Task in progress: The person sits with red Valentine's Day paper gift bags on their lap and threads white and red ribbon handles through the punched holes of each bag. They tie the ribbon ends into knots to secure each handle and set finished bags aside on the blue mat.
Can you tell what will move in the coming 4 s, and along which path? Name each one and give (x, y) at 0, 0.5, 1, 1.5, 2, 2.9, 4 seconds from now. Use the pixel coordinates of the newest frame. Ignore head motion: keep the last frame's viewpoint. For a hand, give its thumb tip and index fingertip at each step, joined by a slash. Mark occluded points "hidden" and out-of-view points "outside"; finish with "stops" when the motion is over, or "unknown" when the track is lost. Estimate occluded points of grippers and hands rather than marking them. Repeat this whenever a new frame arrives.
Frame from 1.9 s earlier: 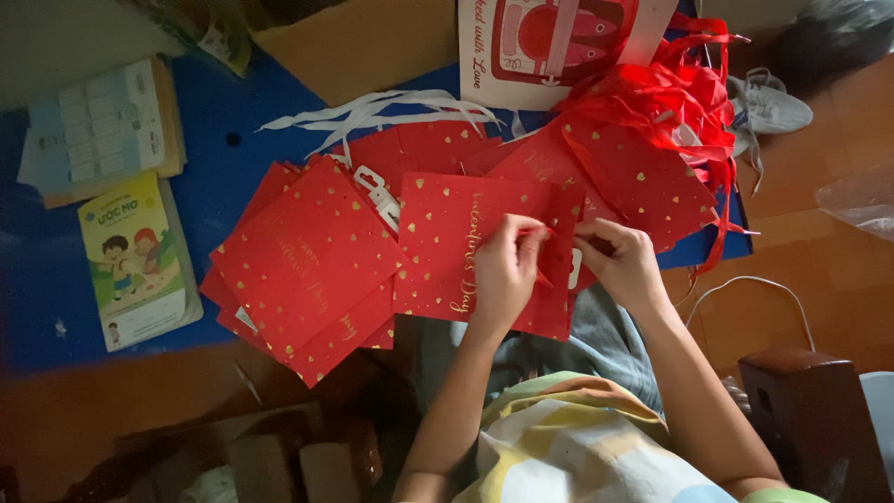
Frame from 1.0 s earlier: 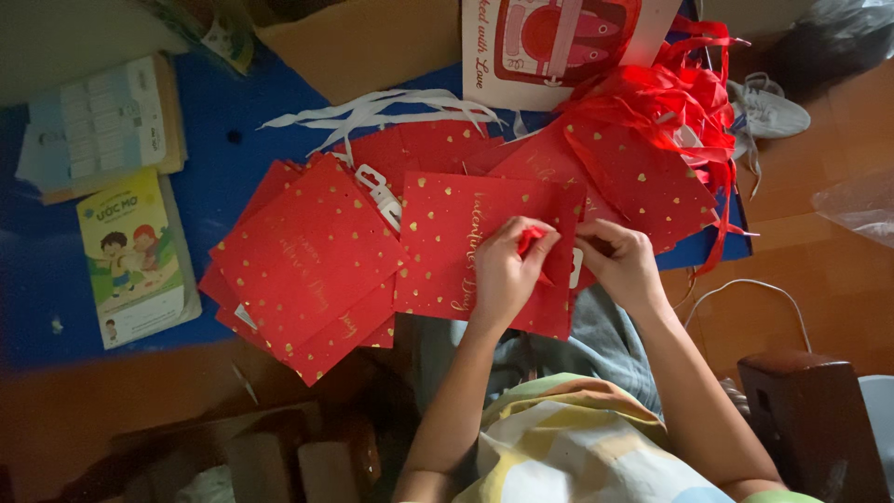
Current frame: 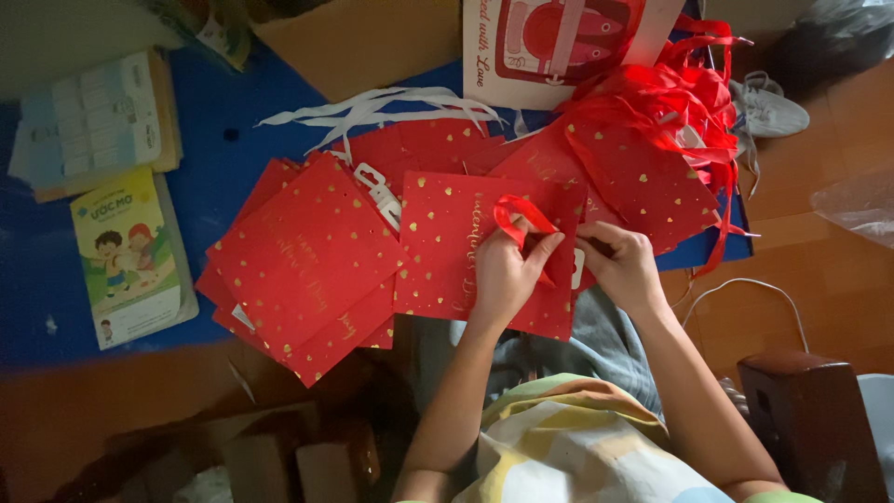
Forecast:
red Valentine's gift bag with gold hearts: (487, 254) (487, 255) (494, 254) (508, 233) (498, 237) stops
red ribbon handle: (510, 208) (511, 209) (443, 212) (448, 221) (436, 228) (438, 229) (469, 228)
left hand: (561, 235)/(541, 235) (557, 237)/(544, 236) (486, 216)/(427, 184) (569, 264)/(562, 256) (564, 265)/(548, 253) (568, 261)/(553, 257) (562, 256)/(550, 257)
right hand: (579, 244)/(577, 233) (579, 246)/(578, 234) (578, 236)/(580, 244) (620, 209)/(601, 206) (584, 274)/(579, 248) (583, 258)/(581, 249) (576, 259)/(584, 247)

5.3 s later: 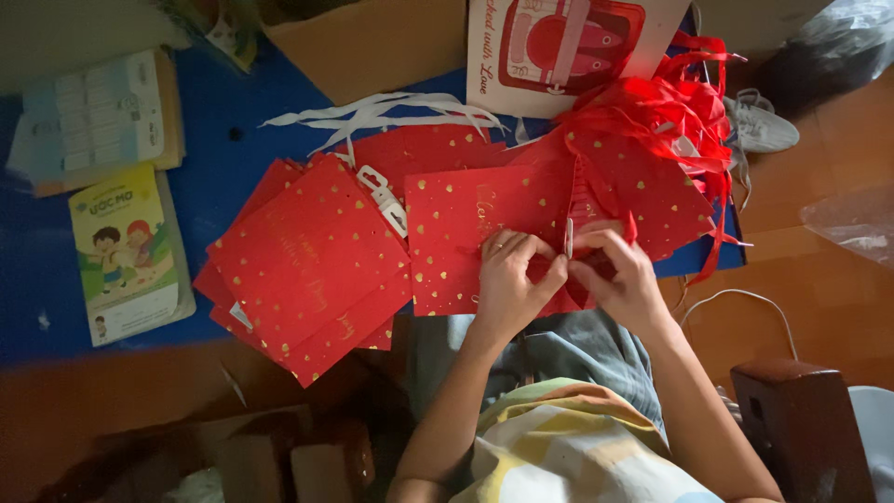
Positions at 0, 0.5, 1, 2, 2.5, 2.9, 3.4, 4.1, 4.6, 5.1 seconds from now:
red ribbon handle: (627, 228) (619, 226) (615, 221) (613, 215) (612, 213) (615, 214) (616, 213) (649, 216) (660, 326) (694, 140)
left hand: (561, 260)/(547, 260) (563, 259)/(549, 260) (562, 259)/(547, 260) (561, 261)/(548, 254) (561, 271)/(553, 256) (553, 274)/(554, 263) (554, 273)/(555, 267) (568, 249)/(565, 239) (641, 250)/(666, 246) (612, 119)/(597, 115)
right hand: (574, 269)/(580, 247) (576, 272)/(582, 248) (574, 274)/(576, 253) (575, 271)/(578, 259) (579, 270)/(580, 253) (582, 271)/(582, 254) (581, 274)/(582, 253) (622, 258)/(602, 250) (629, 290)/(615, 297) (701, 154)/(698, 125)

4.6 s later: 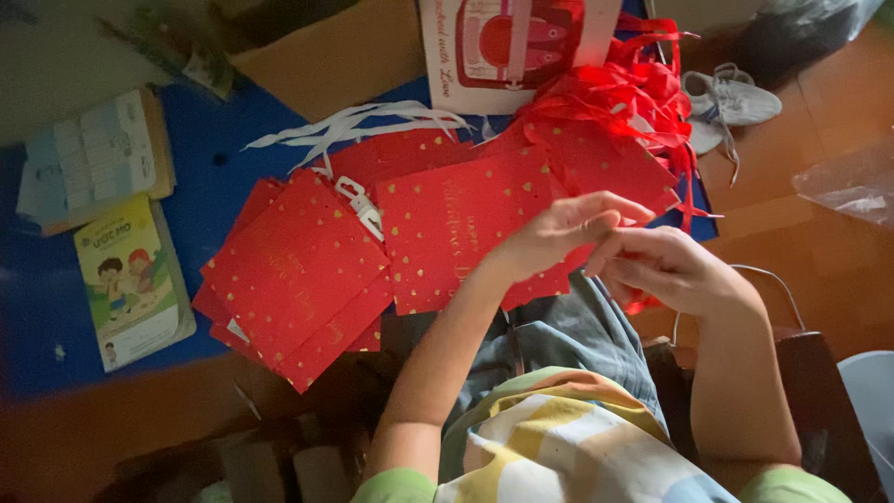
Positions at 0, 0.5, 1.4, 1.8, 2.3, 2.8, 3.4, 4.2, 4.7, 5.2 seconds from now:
red Valentine's gift bag with gold hearts: (472, 232) (472, 232) (472, 232) (471, 231) (489, 186) (481, 223) (473, 226) stops
red ribbon handle: (638, 302) (655, 117) hidden hidden hidden hidden hidden hidden hidden hidden
red ribbon handle: hidden hidden hidden hidden (592, 224) (592, 224) (530, 219) (522, 232) (518, 230) (505, 229)
bunch of red ribbons: (622, 92) (622, 92) (633, 59) (635, 75) stops
left hand: (609, 229)/(635, 223) (574, 106)/(560, 103) (536, 204)/(530, 158) (521, 309)/(505, 231) (548, 337)/(553, 343) (511, 213)/(505, 193) (528, 206)/(527, 213) (508, 227)/(508, 233) (526, 230)/(521, 208) (518, 216)/(509, 213)
right hand: (606, 269)/(593, 278) (663, 131)/(656, 103) (604, 110)/(595, 90) (572, 228)/(540, 207) (604, 190)/(596, 192) (571, 211)/(566, 189) (550, 229)/(549, 191) (535, 226)/(534, 223) (557, 211)/(550, 207) (551, 213)/(544, 211)

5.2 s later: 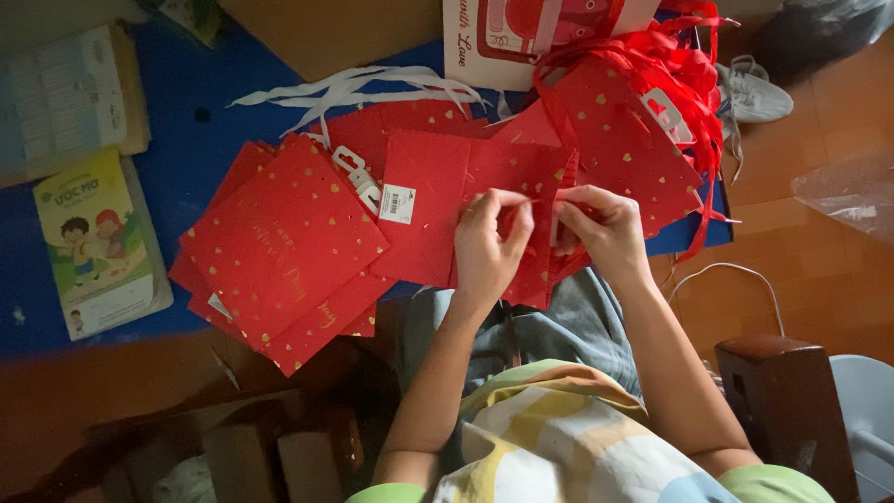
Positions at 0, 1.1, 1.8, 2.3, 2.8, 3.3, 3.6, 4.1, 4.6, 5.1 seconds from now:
red ribbon handle: (513, 219) (526, 207) (486, 206) (497, 213) (493, 215) (492, 219) (469, 218) (448, 224) (409, 211) (402, 209)
left hand: (527, 207)/(518, 203) (540, 202)/(533, 191) (509, 186)/(510, 189) (529, 192)/(523, 191) (526, 193)/(523, 194) (522, 199)/(519, 201) (501, 190)/(503, 189) (423, 202)/(381, 176) (540, 232)/(532, 227) (532, 233)/(520, 228)
right hand: (560, 205)/(553, 202) (565, 199)/(558, 199) (560, 203)/(551, 202) (561, 203)/(553, 203) (563, 200)/(557, 200) (560, 198)/(558, 197) (588, 184)/(564, 192) (567, 194)/(568, 186) (590, 183)/(566, 184) (555, 228)/(550, 214)

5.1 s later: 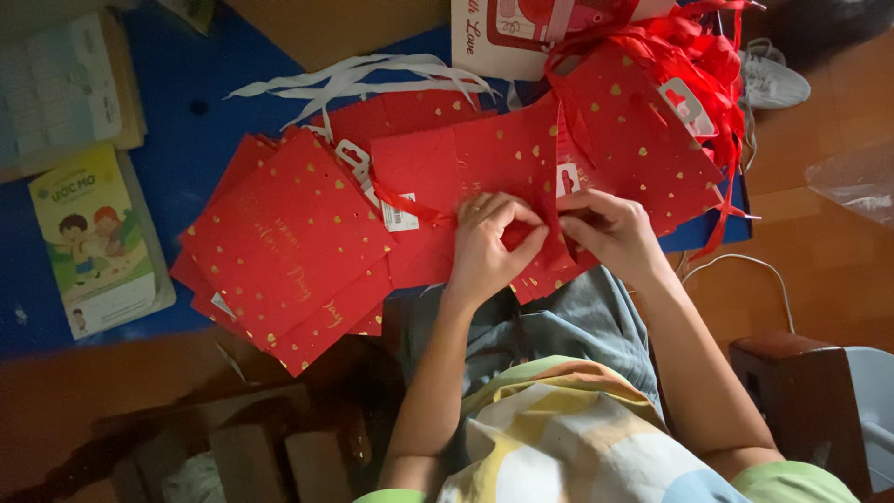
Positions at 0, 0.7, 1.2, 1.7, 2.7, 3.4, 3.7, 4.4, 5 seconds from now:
red ribbon handle: (408, 205) (417, 204) (411, 211) (417, 235) hidden (591, 192) (584, 199) stops
left hand: (543, 230)/(530, 225) (551, 220)/(529, 221) (546, 214)/(527, 218) (542, 210)/(525, 214) (542, 208)/(524, 214) (540, 209)/(523, 217) (541, 211)/(522, 218) (533, 222)/(528, 212) (529, 219)/(521, 215)
right hand: (565, 224)/(560, 209) (582, 205)/(577, 202) (560, 216)/(559, 207) (553, 219)/(556, 206) (558, 215)/(558, 206) (553, 225)/(560, 195) (548, 223)/(551, 201) (561, 215)/(558, 204) (555, 222)/(553, 202)

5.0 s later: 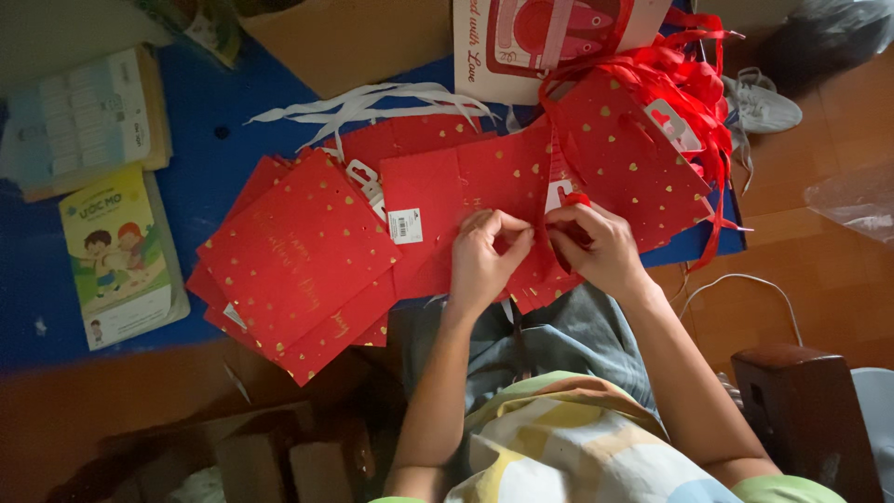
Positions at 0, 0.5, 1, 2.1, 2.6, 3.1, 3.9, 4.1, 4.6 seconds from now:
red Valentine's gift bag with gold hearts: (469, 217) (469, 217) (477, 216) (477, 216) (480, 214) (480, 214) (332, 211) (299, 257) (297, 258)
red ribbon handle: (576, 201) (600, 196) (582, 221) (361, 129) stops
left hand: (530, 233)/(522, 229) (541, 228)/(529, 232) (556, 232)/(559, 209) (439, 168)/(416, 123) (570, 299)/(536, 200) (524, 275)/(518, 227) (441, 289)/(441, 263) (423, 288)/(422, 265) (587, 257)/(570, 198)
right hand: (555, 236)/(553, 216) (577, 223)/(562, 212) (558, 240)/(554, 222) (540, 121)/(532, 85) (603, 206)/(599, 159) (562, 252)/(563, 188) (454, 233)/(444, 187) (397, 244)/(392, 189) (559, 200)/(548, 152)

